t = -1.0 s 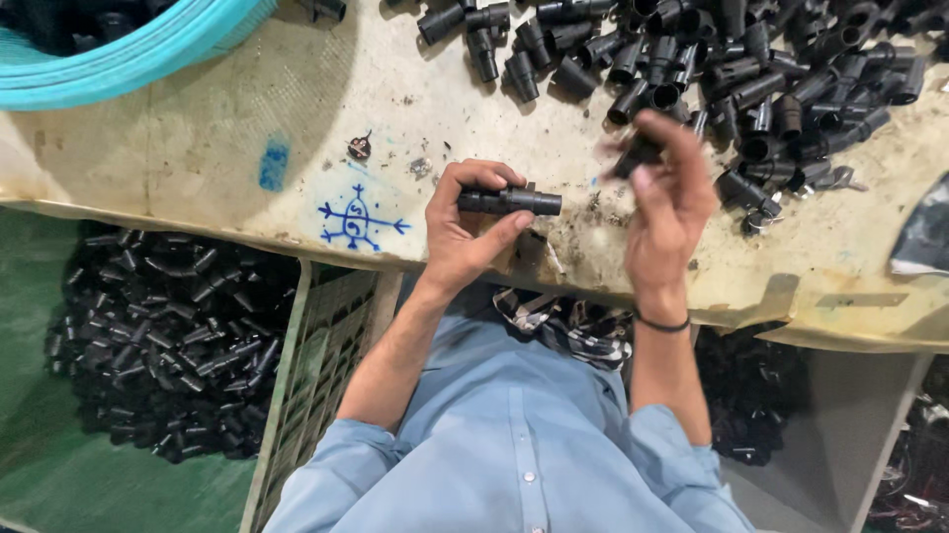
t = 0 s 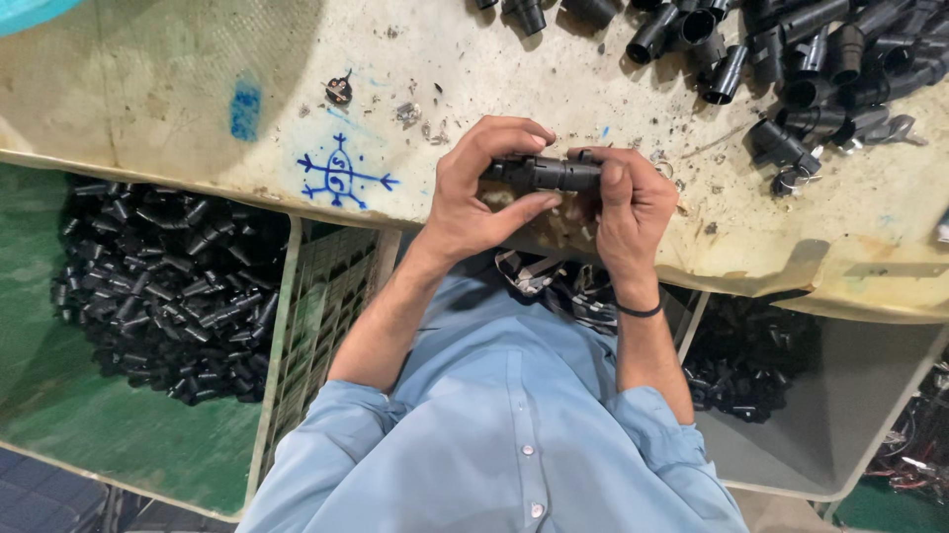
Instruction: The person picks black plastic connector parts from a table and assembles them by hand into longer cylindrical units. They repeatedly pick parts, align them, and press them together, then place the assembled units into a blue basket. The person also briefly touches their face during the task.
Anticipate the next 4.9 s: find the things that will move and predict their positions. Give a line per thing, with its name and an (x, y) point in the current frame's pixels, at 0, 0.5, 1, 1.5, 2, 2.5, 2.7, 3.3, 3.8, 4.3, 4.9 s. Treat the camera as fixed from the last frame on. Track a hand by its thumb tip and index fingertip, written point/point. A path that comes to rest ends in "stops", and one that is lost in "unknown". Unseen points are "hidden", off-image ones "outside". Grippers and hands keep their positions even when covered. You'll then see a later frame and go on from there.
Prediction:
black plastic connector tube: (522, 173) (526, 177) (530, 181) (526, 179) (553, 210) (550, 216) (547, 204) (522, 194) (548, 212) (550, 216) (388, 246)
black plastic connector part: hidden hidden hidden (617, 148) (615, 198) (599, 204) (595, 190) (576, 171) (590, 202) (589, 209) hidden
black plastic connector part: hidden hidden hidden hidden hidden hidden hidden (674, 158) (649, 198) (627, 206) (426, 247)
left hand: (557, 200)/(538, 144) (550, 208)/(564, 170) (540, 195)/(542, 154) (534, 195)/(546, 146) (571, 226)/(572, 168) (578, 227)/(596, 170) (576, 223)/(582, 162) (564, 211)/(566, 145) (573, 231)/(592, 174) (573, 237)/(592, 178) (372, 265)/(353, 228)
right hand: (613, 167)/(587, 157) (590, 162)/(574, 166) (694, 53)/(680, 14) (619, 169)/(652, 109) (598, 210)/(599, 173) (597, 187)/(623, 196) (692, 102)/(724, 74) (701, 171)/(705, 122) (642, 213)/(662, 174) (643, 167)/(656, 202) (411, 274)/(422, 218)

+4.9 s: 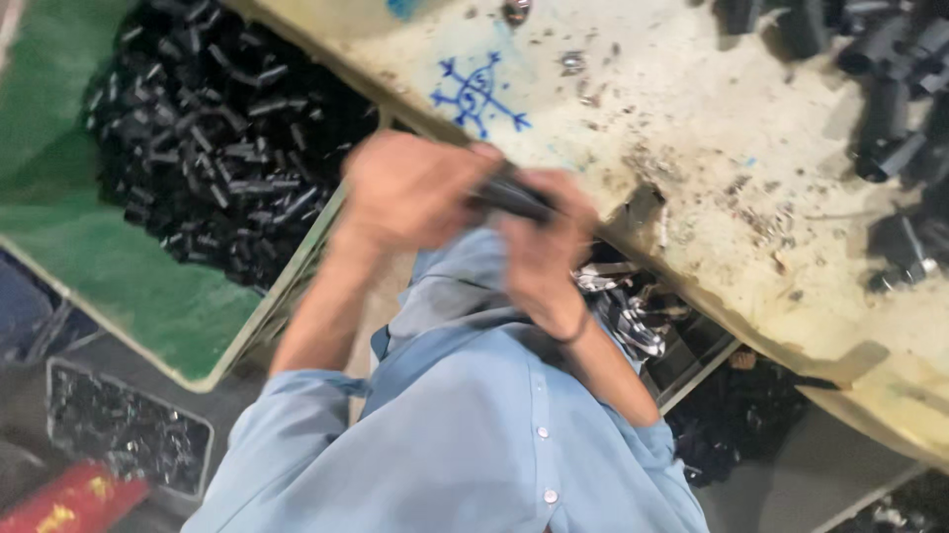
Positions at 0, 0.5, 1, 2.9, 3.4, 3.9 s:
black plastic connector part: (529, 204) (538, 185) hidden hidden hidden hidden
pile of black plastic connectors: (882, 81) (882, 81) (882, 81) hidden outside outside
left hand: (459, 200)/(466, 156) (373, 135)/(319, 90) outside unknown
right hand: (510, 224)/(544, 174) (516, 228)/(515, 186) outside unknown

